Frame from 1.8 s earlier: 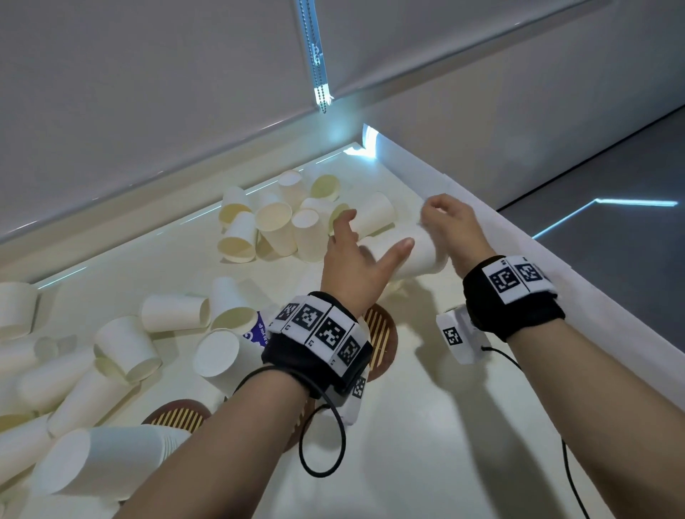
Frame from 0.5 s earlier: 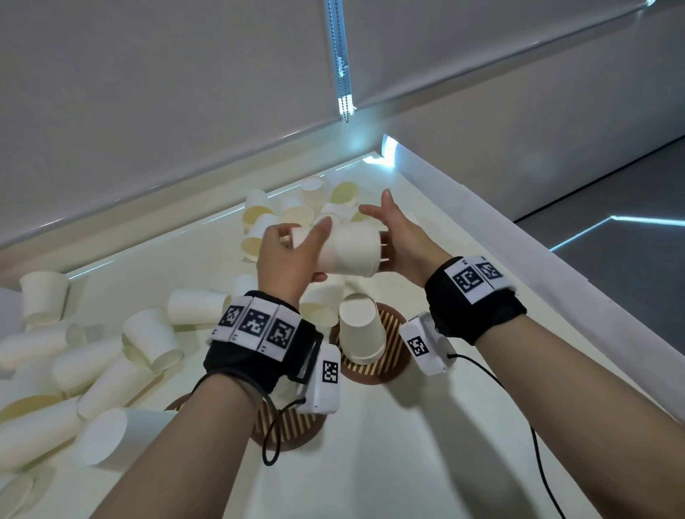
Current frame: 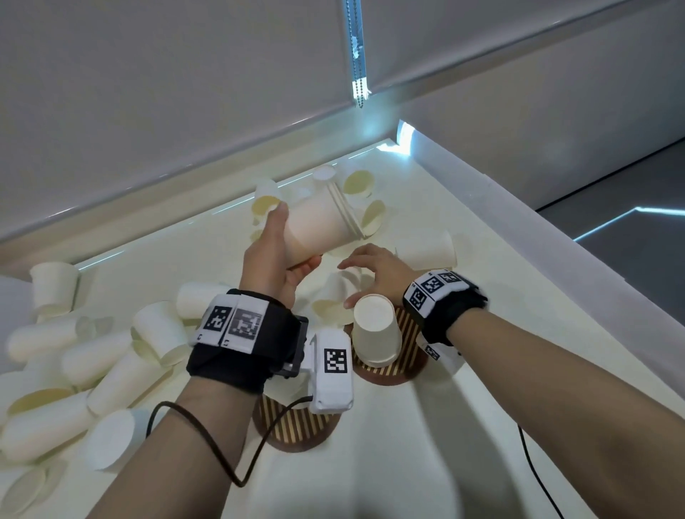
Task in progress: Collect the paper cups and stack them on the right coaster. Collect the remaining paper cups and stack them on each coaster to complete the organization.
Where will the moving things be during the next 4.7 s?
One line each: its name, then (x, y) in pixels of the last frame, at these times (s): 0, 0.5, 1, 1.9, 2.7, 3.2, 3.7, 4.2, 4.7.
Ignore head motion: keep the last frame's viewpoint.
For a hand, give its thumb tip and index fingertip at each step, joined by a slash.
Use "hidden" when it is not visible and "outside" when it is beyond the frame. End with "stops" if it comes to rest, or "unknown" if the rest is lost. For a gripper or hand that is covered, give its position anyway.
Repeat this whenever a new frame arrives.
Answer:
short stack of paper cups: (319, 223) (326, 231) (359, 251) (448, 245) (394, 312) (389, 309) (439, 264) (436, 236) (417, 231)
white paper cup: (376, 330) (376, 330) (376, 330) (392, 321) (284, 347) (300, 317) (319, 292) (341, 275) (342, 274)
medium stack of paper cups: (269, 358) (269, 358) (269, 358) (269, 358) (293, 392) (312, 366) (330, 341) (350, 323) (352, 322)
round slatted wooden coaster: (390, 350) (390, 350) (390, 350) (390, 350) (390, 350) (390, 350) (425, 290) (425, 269) (417, 267)
round slatted wooden coaster: (296, 417) (296, 417) (296, 417) (296, 417) (296, 417) (312, 396) (333, 367) (353, 347) (355, 346)
white paper cup: (335, 299) (371, 249) hidden hidden hidden hidden hidden hidden hidden
left hand: (285, 204)/(297, 217) (291, 199)/(287, 215) (333, 216)/(326, 227) (405, 342)/(387, 271) (299, 374)/(284, 319) (323, 338)/(302, 291) (340, 314)/(317, 269) (359, 299)/(335, 255) (359, 297)/(336, 255)
right hand: (343, 303)/(339, 266) (384, 234)/(375, 230) (390, 236)/(366, 224) (431, 258)/(450, 242) (370, 324)/(402, 270) (373, 310)/(381, 262) (437, 251)/(447, 211) (429, 223)/(441, 187) (415, 235)/(430, 190)

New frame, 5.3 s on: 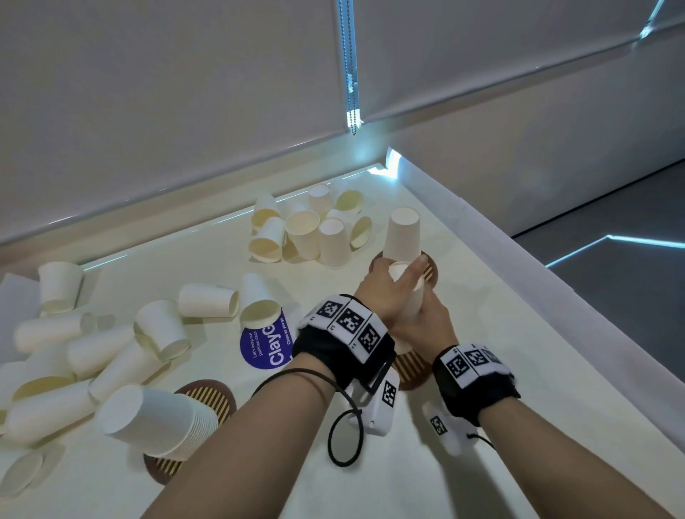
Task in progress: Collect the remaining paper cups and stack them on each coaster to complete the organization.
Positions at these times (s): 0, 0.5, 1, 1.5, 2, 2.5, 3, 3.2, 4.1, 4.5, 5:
white paper cup: (407, 289) (460, 274) (472, 264) stops
medium stack of paper cups: (405, 326) (450, 310) (460, 299) stops
wide stack of paper cups: (158, 423) (158, 423) (165, 433) (268, 427) (442, 391) (527, 373) (549, 365) stops
round slatted wooden coaster: (405, 271) (405, 271) (405, 271) (405, 271) (405, 271) (405, 271) (405, 271) (405, 271) (392, 254) stops
round slatted wooden coaster: (407, 362) (445, 337) (457, 322) stops
round slatted wooden coaster: (190, 430) (190, 430) (190, 430) (279, 432) (428, 432) (496, 402) (489, 359) stops
white paper cup: (258, 301) (258, 301) (258, 301) (258, 301) (258, 301) (258, 301) (258, 301) (258, 301) (258, 301) (252, 288) (323, 282)
left hand: (422, 255)/(396, 265) (351, 298)/(345, 302) (166, 408)/(160, 363) (288, 404)/(268, 383) (450, 351)/(429, 349) (347, 345)/(340, 350) (348, 348)/(344, 346) (358, 339)/(359, 331) (350, 294)/(350, 272) (285, 297)/(285, 288) (307, 263)/(316, 257)
right hand: (379, 317)/(400, 279) (438, 303)/(467, 268) (414, 263)/(455, 218) (295, 459)/(299, 373) (410, 388)/(451, 346) (509, 359)/(565, 333) (456, 322)/(469, 285) (407, 324)/(408, 300) (383, 284)/(389, 273) (357, 281)/(362, 266) (329, 259)/(317, 272)

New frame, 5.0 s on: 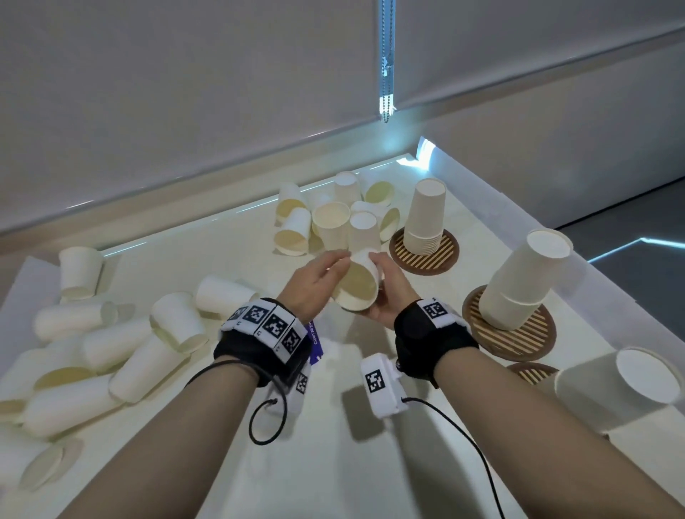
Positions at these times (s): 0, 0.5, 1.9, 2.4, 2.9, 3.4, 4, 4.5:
medium stack of paper cups: (512, 300) (512, 300) (510, 283) (495, 267) (483, 268) stops
wide stack of paper cups: (612, 390) (612, 390) (612, 390) (612, 390) (626, 386) (625, 368) (579, 378) (579, 378)
round slatted wooden coaster: (510, 323) (510, 323) (493, 321) (479, 307) (476, 307) (485, 312) stops
round slatted wooden coaster: (535, 377) (535, 377) (535, 377) (535, 377) (537, 443) (553, 442) (550, 414) (550, 414)
white paper cup: (226, 297) (241, 304) hidden hidden hidden hidden hidden hidden
left hand: (343, 260)/(352, 254) (243, 284)/(218, 284) (451, 335)/(471, 324) (454, 339)/(473, 323) (474, 378)/(477, 373) (495, 406)/(501, 381) (275, 428)/(282, 418) outside
right hand: (365, 257)/(350, 270) (360, 273)/(364, 273) (495, 272)/(549, 254) (478, 259)/(525, 239) (476, 265)/(533, 240) (500, 265)/(560, 230) (330, 366)/(341, 316) outside

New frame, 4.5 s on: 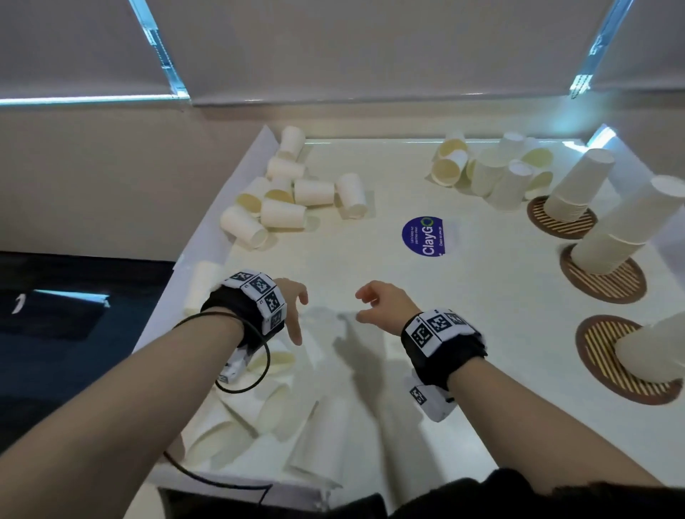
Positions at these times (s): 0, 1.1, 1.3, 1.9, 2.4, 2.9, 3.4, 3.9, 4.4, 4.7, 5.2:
white paper cup: (268, 364) (397, 311) (403, 317) (394, 310) (378, 324) (379, 324) (411, 300) (571, 252) outside outside hidden
white paper cup: (322, 441) (332, 443) (336, 453) (371, 255) (377, 310) (374, 316) (407, 293) (556, 258) hidden hidden hidden
white paper cup: (258, 406) (258, 406) (258, 406) (258, 406) (258, 406) (259, 418) (399, 280) (549, 260) hidden hidden hidden
left hand: (298, 342)/(301, 302) (326, 435)/(372, 393) (313, 445)/(368, 436) (381, 295)/(377, 260) (356, 335)/(362, 272) (290, 377)/(289, 378) (395, 253)/(394, 258) (509, 250)/(547, 220) (544, 277)/(558, 258) (482, 283)/(489, 281) (321, 303)/(320, 293)
right hand: (357, 315)/(356, 297) (394, 311)/(406, 285) (391, 314)/(407, 283) (387, 331)/(389, 286) (377, 339)/(380, 288) (374, 347)/(373, 296) (401, 326)/(409, 271) (567, 226)/(532, 241) outside (664, 305)/outside (620, 322)/(648, 342)

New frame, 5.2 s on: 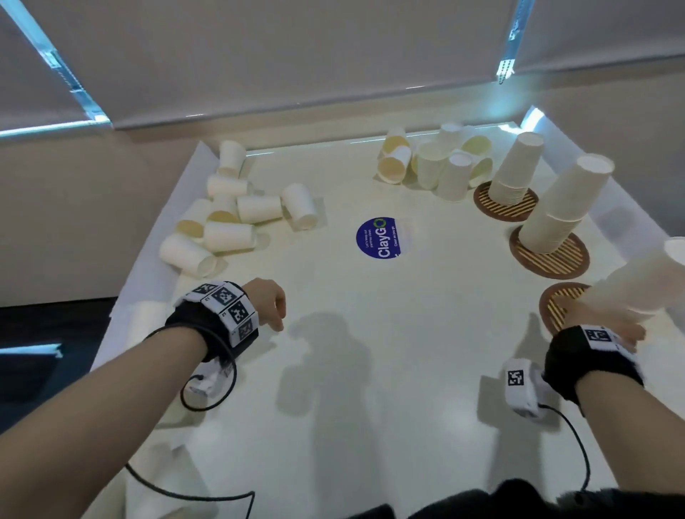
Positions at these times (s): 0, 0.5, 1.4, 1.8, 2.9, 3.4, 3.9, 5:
white paper cup: hidden hidden (278, 335) (282, 349) (298, 314) (290, 348) (304, 349) (308, 343)
white paper cup: (120, 432) (120, 432) (120, 432) (157, 407) (256, 342) (248, 384) (267, 381) hidden
white paper cup: outside outside outside outside outside outside outside (271, 362)
left hand: (280, 327)/(278, 316) (205, 392)/(164, 361) (284, 361)/(263, 328) (221, 368)/(204, 355) (280, 356)/(269, 295) (226, 448)/(198, 418) (205, 468)/(182, 463) unknown
right hand: (571, 301)/(599, 314) (382, 304)/(380, 293) (308, 364)/(302, 311) (296, 378)/(291, 328) (298, 303)/(279, 299) (289, 326)/(280, 310) (309, 326)/(297, 312) (295, 324)/(293, 310)

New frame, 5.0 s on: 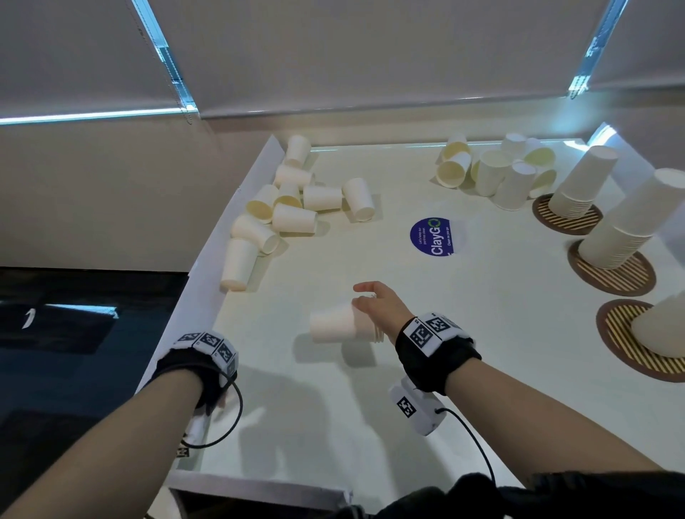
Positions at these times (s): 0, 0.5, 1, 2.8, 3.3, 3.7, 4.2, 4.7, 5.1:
white paper cup: (359, 323) (366, 328) (373, 322) hidden hidden hidden hidden hidden hidden
white paper cup: (338, 324) (348, 329) (356, 321) hidden hidden hidden hidden hidden hidden
white paper cup: (359, 199) (359, 199) (359, 199) (359, 199) (361, 193) (399, 229) (426, 257) (443, 256) (476, 256)
white paper cup: (294, 219) (294, 219) (294, 219) (294, 219) (294, 219) (294, 219) (294, 219) (304, 210) (445, 196)
right hand: (354, 300)/(351, 289) (363, 305)/(359, 294) (387, 297)/(376, 286) unknown

